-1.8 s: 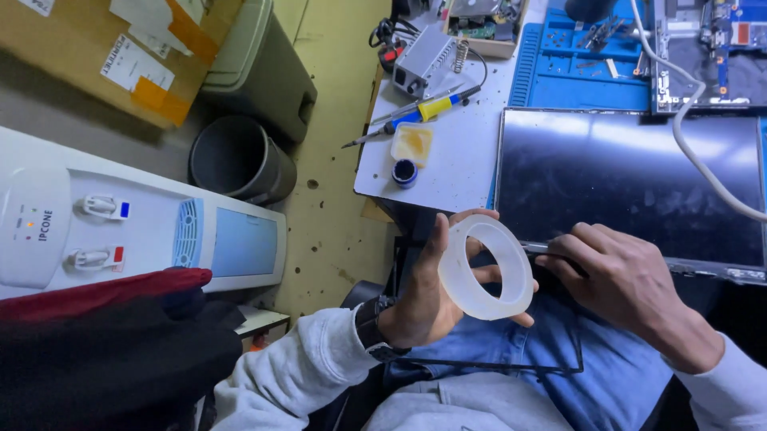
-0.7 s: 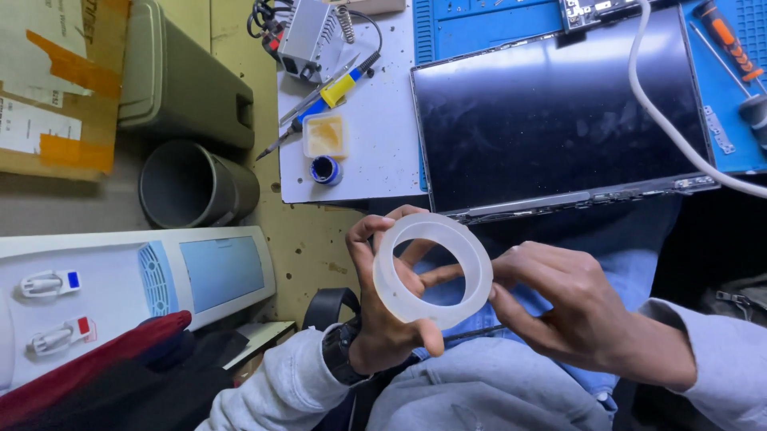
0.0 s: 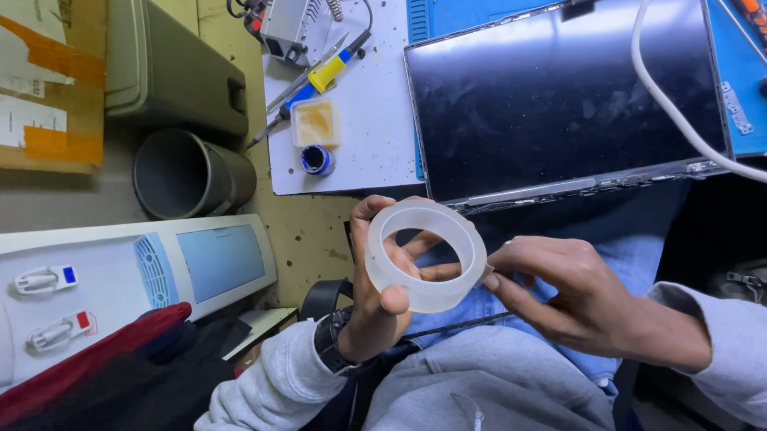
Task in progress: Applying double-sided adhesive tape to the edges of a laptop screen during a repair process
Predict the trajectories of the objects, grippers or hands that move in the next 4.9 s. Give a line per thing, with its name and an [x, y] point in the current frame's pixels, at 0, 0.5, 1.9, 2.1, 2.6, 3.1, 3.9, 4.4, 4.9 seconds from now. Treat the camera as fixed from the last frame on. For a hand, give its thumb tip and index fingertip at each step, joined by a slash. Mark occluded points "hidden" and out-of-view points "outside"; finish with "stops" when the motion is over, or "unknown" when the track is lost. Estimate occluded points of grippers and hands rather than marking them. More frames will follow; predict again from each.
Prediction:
roll of clear double-sided tape: [425, 256] [446, 283] [477, 287] [479, 287] [458, 274] [464, 264] [457, 259] [460, 258] [461, 250]
left hand: [390, 308]/[391, 207] [366, 248]/[440, 226] [463, 295]/[467, 278] [469, 302]/[465, 296] [476, 295]/[456, 303] [470, 285]/[464, 289] [474, 289]/[454, 284] [465, 279]/[455, 284] [464, 273]/[463, 288]
right hand: [485, 285]/[479, 278] [480, 318]/[477, 272] [503, 319]/[482, 280] [504, 320]/[482, 279] [498, 308]/[486, 263] [488, 304]/[498, 287] [480, 274]/[495, 273] [485, 282]/[491, 264] [526, 240]/[525, 230]

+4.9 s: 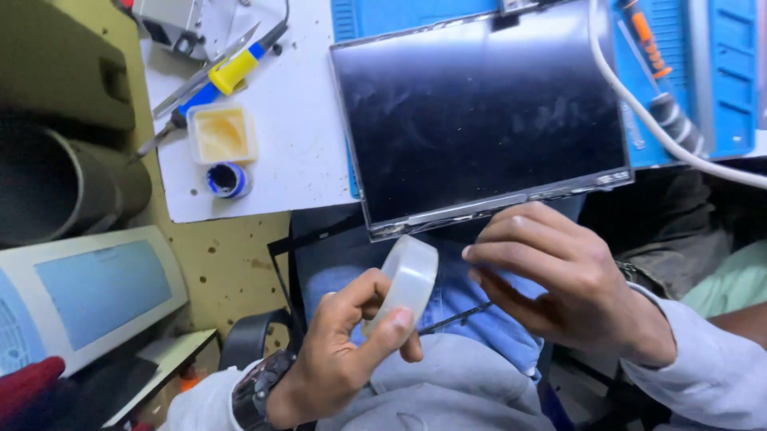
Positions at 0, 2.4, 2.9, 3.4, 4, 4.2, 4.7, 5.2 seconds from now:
roll of clear double-sided tape: [404, 285] [388, 280] [326, 343] [361, 331] [458, 319] [469, 307] [456, 293] [443, 308]
small metal razor blade: [633, 129] hidden hidden hidden [513, 321] [505, 315] [498, 322] [484, 322]
left hand: [409, 313]/[408, 326] [383, 305]/[388, 270] [307, 396]/[334, 295] [370, 371]/[362, 258] [461, 363]/[447, 361] [474, 355]/[484, 363] [471, 353]/[469, 329] [470, 347]/[475, 336]

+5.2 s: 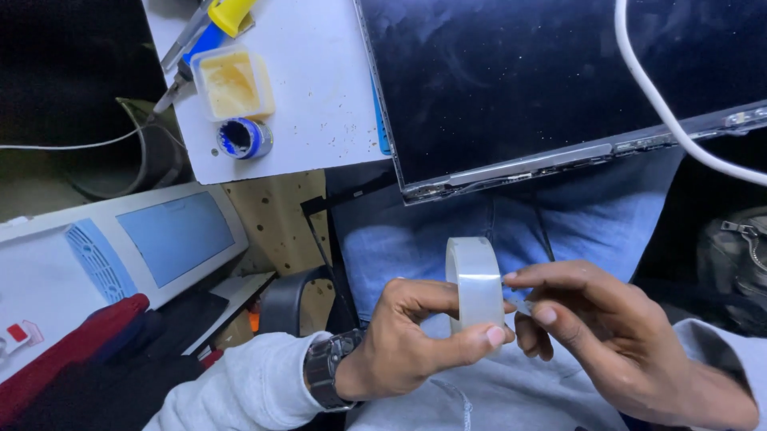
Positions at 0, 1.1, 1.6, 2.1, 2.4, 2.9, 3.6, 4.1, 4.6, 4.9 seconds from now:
roll of clear double-sided tape: [476, 287] [675, 294] [667, 276] [673, 278] [673, 276] [675, 277] [664, 272] stops
small metal razor blade: [524, 306] [689, 332] [697, 315] [703, 315] [699, 312] [698, 312] [696, 308] stops
left hand: [503, 335]/[511, 320] [739, 366]/[706, 383] [723, 339]/[693, 351] [732, 345]/[699, 360] [734, 344]/[701, 358] [738, 343]/[705, 365] [725, 338]/[691, 356] [727, 337]/[698, 357] stops
right hand: [548, 313]/[513, 278] [722, 340]/[699, 308] [729, 328]/[708, 293] [736, 330]/[711, 294] [731, 328]/[706, 295] [730, 326]/[706, 291] [725, 325]/[702, 291] stops

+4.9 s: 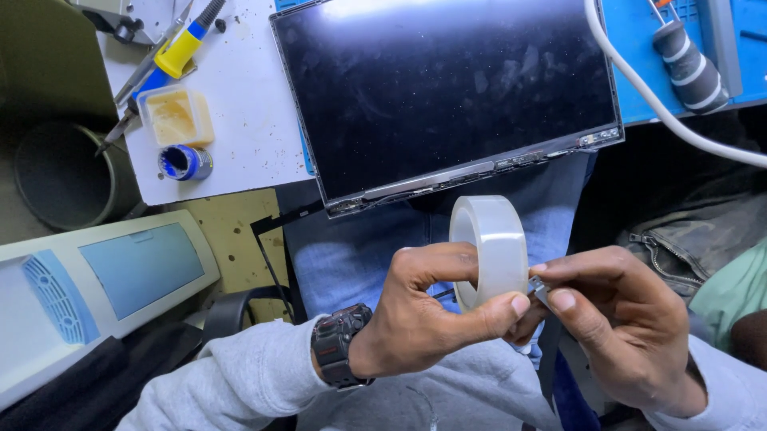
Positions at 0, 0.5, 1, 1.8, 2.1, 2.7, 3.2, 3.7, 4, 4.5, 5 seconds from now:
roll of clear double-sided tape: [489, 251] [487, 251] [487, 250] [484, 249] [482, 249] [483, 247] [480, 243] [482, 244] [483, 245] [481, 240] [482, 230]
small metal razor blade: [538, 289] [538, 289] [535, 291] [540, 283] [538, 283] [532, 287] [528, 296] [525, 289] [524, 284] [521, 276] [515, 281]
left hand: [526, 297]/[518, 315] [524, 296]/[517, 312] [524, 296]/[521, 305] [522, 298]/[523, 295] [520, 298]/[519, 301] [522, 301]/[523, 291] [515, 293]/[513, 292] [514, 295]/[522, 276] [509, 285]/[519, 283] [510, 285]/[516, 284] [511, 291]/[510, 257]
right hand: [560, 298]/[543, 273] [558, 298]/[543, 272] [557, 301]/[551, 274] [562, 286]/[557, 268] [557, 290]/[551, 271] [554, 297]/[546, 272] [538, 306]/[543, 279] [525, 297]/[530, 279] [530, 298]/[530, 280] [537, 286]/[537, 271] [516, 298]/[527, 278]

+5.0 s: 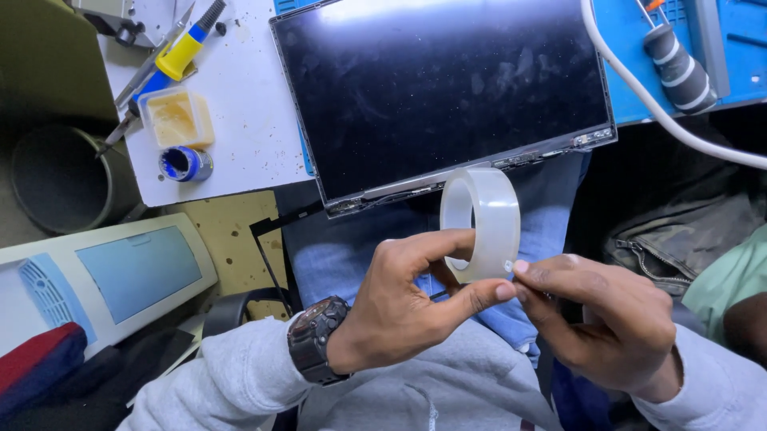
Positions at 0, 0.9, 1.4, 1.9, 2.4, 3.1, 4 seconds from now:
roll of clear double-sided tape: [479, 225] [474, 228] [475, 230] [468, 237] [452, 247] [466, 252] [470, 252]
small metal razor blade: [513, 275] [496, 279] [487, 282] [508, 280] hidden hidden hidden
left hand: [509, 285]/[507, 251] [483, 281]/[489, 262] [476, 286]/[473, 275] [469, 284]/[452, 286] [461, 291]/[429, 295] [470, 295]/[436, 296] [469, 292]/[441, 297]
right hand: [513, 292]/[524, 273] [502, 294]/[502, 279] [507, 296]/[503, 283] [520, 287]/[519, 271] [539, 280]/[522, 246] [518, 279]/[524, 274] [494, 297]/[503, 290]

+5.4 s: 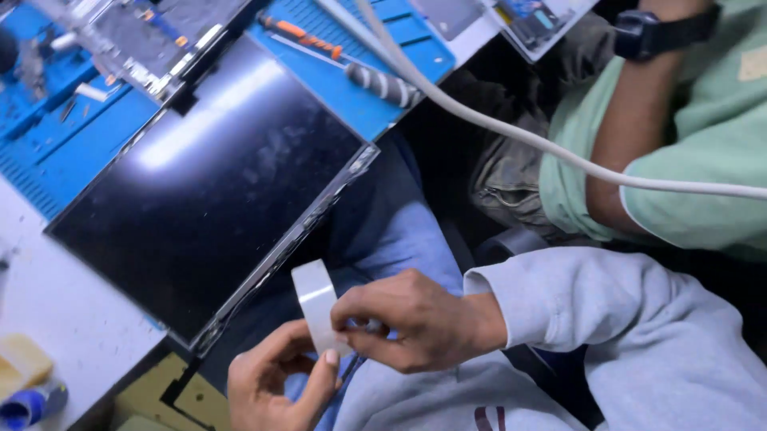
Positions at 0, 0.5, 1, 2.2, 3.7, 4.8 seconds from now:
roll of clear double-sided tape: [319, 306] [343, 336] [341, 340] [282, 342] [284, 340] [277, 345]
right hand: [346, 336]/[341, 329] [368, 395]/[361, 382] [363, 386]/[353, 376] [338, 364]/[330, 350] [330, 366]/[334, 355] [313, 377]/[307, 366]

